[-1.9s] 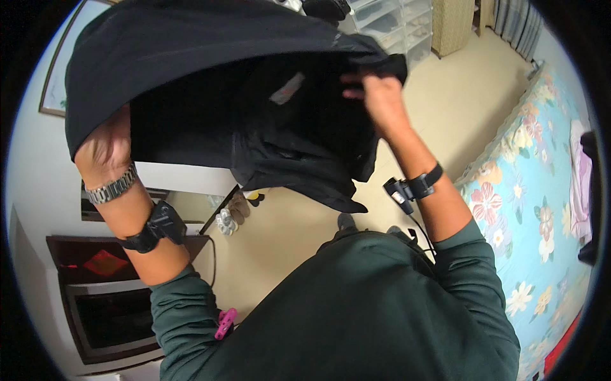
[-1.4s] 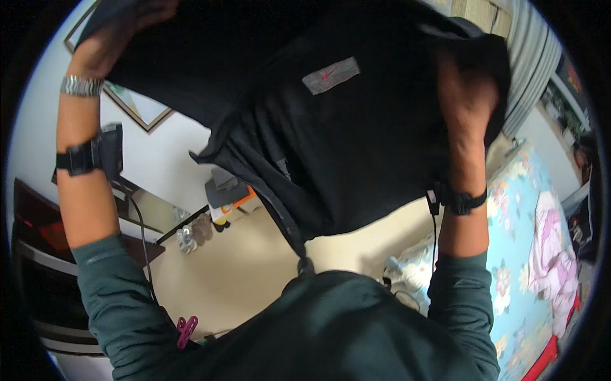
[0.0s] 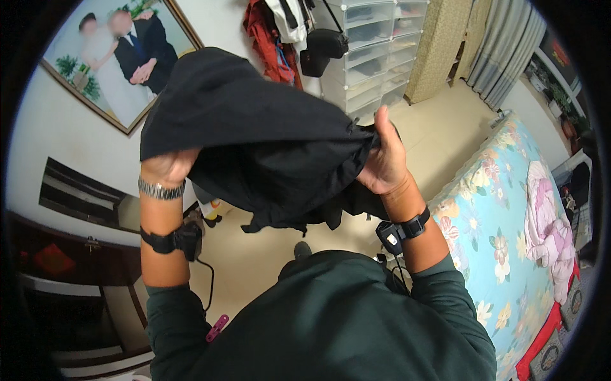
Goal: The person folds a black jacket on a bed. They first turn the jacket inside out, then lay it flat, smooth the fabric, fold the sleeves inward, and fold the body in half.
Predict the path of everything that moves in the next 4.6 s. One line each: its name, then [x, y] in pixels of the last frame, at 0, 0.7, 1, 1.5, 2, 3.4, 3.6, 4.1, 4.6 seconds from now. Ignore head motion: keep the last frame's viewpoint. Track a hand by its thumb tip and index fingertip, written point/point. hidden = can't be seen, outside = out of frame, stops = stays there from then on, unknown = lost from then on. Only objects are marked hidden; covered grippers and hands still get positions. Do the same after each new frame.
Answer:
black jacket: [272, 138] [301, 166] [313, 153] [310, 129] [313, 156] [344, 187] [343, 195] [357, 196] [332, 138]
left hand: [161, 112]/[185, 86] [261, 134]/[271, 132] [301, 176]/[269, 168] [209, 134]/[199, 124] [211, 137]/[203, 136] [317, 147]/[340, 145] [316, 151]/[333, 157] [328, 152]/[347, 161] [278, 100]/[318, 90]
right hand: [383, 107]/[325, 117] [380, 99]/[321, 103] [375, 71]/[318, 69] [436, 61]/[414, 46] [434, 138]/[418, 109] [357, 168]/[362, 145] [358, 168]/[358, 160] [370, 163]/[369, 157] [348, 235]/[354, 207]

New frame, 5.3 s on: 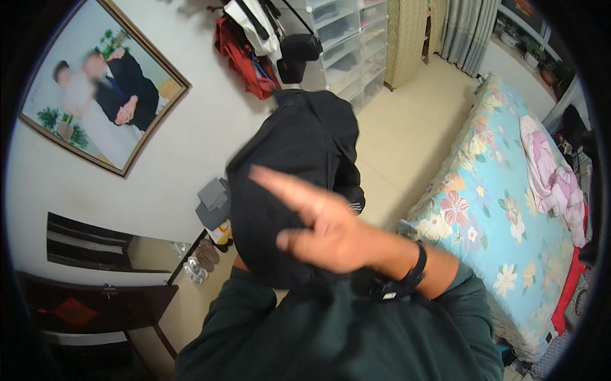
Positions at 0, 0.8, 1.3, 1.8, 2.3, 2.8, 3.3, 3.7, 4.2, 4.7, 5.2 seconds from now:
black jacket: [296, 162] [338, 145] [354, 166] [325, 200] [331, 203] [327, 196] [334, 199] [345, 197] [356, 203] stops
black detachable hood: hidden hidden [420, 93] [408, 148] [381, 184] hidden hidden hidden hidden hidden hidden
left hand: [275, 154]/[315, 148] [314, 183]/[313, 174] [296, 187]/[308, 152] [293, 154]/[309, 161] [310, 160]/[322, 169] [303, 161]/[323, 162] [314, 160]/[328, 161] [327, 154]/[340, 153] [342, 157]/[356, 163] [351, 158]/[365, 165] [347, 165]/[361, 170]
right hand: [282, 238]/[252, 167] outside [467, 62]/[470, 57] [452, 136]/[451, 130] [408, 160]/[413, 148] [348, 186]/[353, 177] [344, 183]/[354, 172] [358, 181]/[368, 176] [371, 187]/[376, 184] [381, 191]/[382, 188] [374, 183]/[377, 179]

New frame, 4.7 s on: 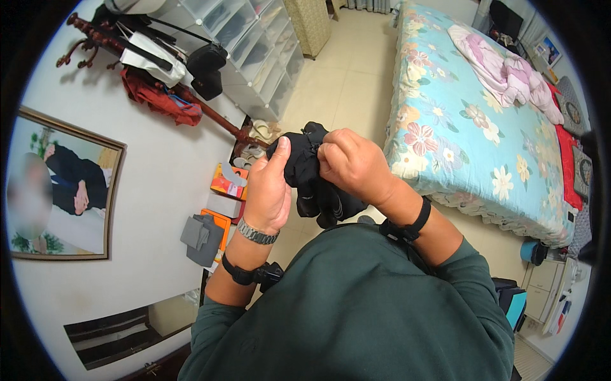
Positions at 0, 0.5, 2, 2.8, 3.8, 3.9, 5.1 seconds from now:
black jacket: [311, 181] [309, 180] [316, 183] [332, 194] [306, 149] [306, 148] [318, 176]
black detachable hood: hidden hidden hidden hidden [362, 102] [363, 102] [413, 106]
left hand: [281, 139]/[300, 139] [281, 147]/[297, 146] [282, 147]/[291, 153] [313, 177]/[312, 155] [251, 110]/[263, 88] [252, 109]/[263, 87] [204, 129]/[219, 117]
right hand: [329, 156]/[327, 153] [318, 152]/[320, 146] [331, 153]/[330, 147] [326, 161]/[326, 157] [352, 134]/[354, 129] [353, 133]/[355, 127] [355, 109]/[361, 110]

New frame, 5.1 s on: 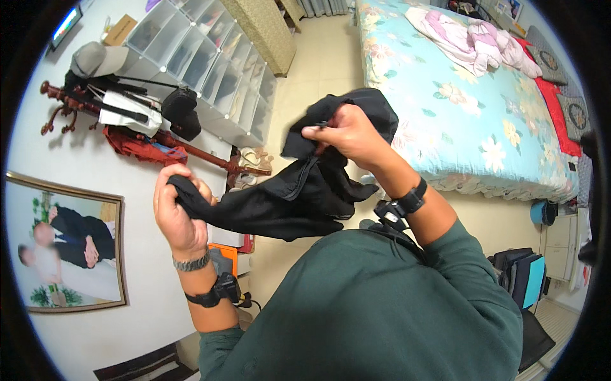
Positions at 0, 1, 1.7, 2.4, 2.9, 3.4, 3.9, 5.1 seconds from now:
black jacket: [282, 202] [299, 214] [302, 211] [299, 216] [294, 212] [298, 212] [302, 216] [302, 219]
black detachable hood: [363, 110] [314, 138] [304, 148] [298, 158] [294, 154] [297, 164] [308, 181] [312, 185]
left hand: [174, 183]/[184, 170] [303, 189]/[305, 182] [290, 186]/[294, 174] [288, 181]/[293, 178] [277, 175]/[280, 169] [284, 183]/[285, 173] [294, 189]/[288, 176] [286, 194]/[293, 183]
right hand: [306, 129]/[312, 128] [308, 122]/[306, 125] [294, 157]/[299, 151] [283, 170]/[307, 157] [283, 165]/[310, 156] [295, 165]/[308, 155] [300, 165]/[314, 153] [301, 171]/[315, 165]

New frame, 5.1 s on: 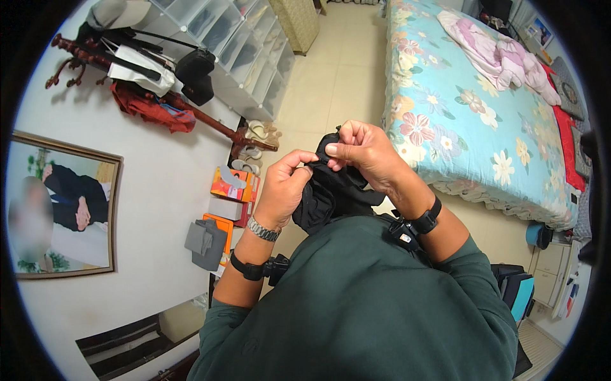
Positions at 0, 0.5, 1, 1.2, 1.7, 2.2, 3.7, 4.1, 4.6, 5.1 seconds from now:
black detachable hood: [339, 164] [333, 166] [332, 170] [331, 171] [341, 179] [355, 185] [351, 189] [345, 194] [341, 192] [344, 185]
left hand: [308, 169]/[316, 159] [312, 164]/[318, 164] [311, 165]/[317, 163] [310, 166]/[315, 162] [312, 167]/[318, 164] [320, 175]/[325, 175] [324, 185]/[326, 185] [324, 187]/[324, 187] [326, 193]/[325, 192] [326, 196]/[328, 192]
right hand: [330, 147]/[345, 144] [325, 148]/[338, 143] [323, 149]/[334, 144] [323, 150]/[330, 145] [326, 163]/[321, 158] [329, 162]/[326, 165] [340, 186]/[334, 182] [335, 191]/[334, 191] [343, 189]/[332, 178] [342, 181]/[329, 175]

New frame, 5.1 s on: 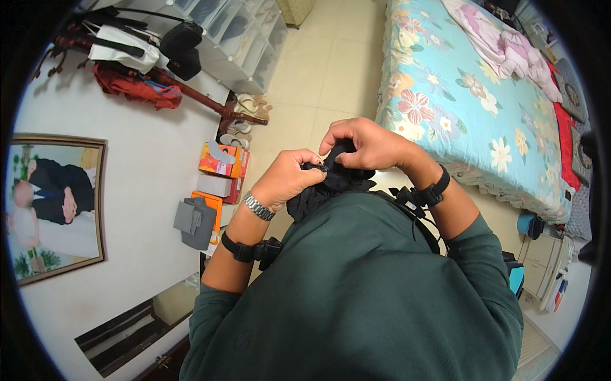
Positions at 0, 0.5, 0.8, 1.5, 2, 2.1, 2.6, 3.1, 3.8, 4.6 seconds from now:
black jacket: [321, 189] [324, 188] [320, 193] [324, 185] [300, 185] [295, 179] [292, 159] [318, 132] [375, 182] [522, 151]
black detachable hood: [347, 167] [351, 175] [343, 180] [368, 170] [455, 117] [493, 96] [487, 92] stops
left hand: [322, 175]/[324, 171] [321, 174]/[324, 176] [315, 163]/[317, 165] [310, 165]/[319, 167] [262, 152]/[272, 153] [256, 149]/[266, 148] [267, 125]/[277, 122] [177, 112]/[203, 116] [251, 172]/[246, 160] [389, 40]/[414, 35]
right hand: [341, 160]/[326, 152] [338, 168]/[335, 166] [337, 191]/[334, 188] [354, 140]/[350, 140] [500, 49]/[493, 40] [525, 35]/[521, 25] [401, 106]/[397, 86] [393, 56]/[381, 57] [487, 243]/[486, 235] [564, 158]/[561, 157]

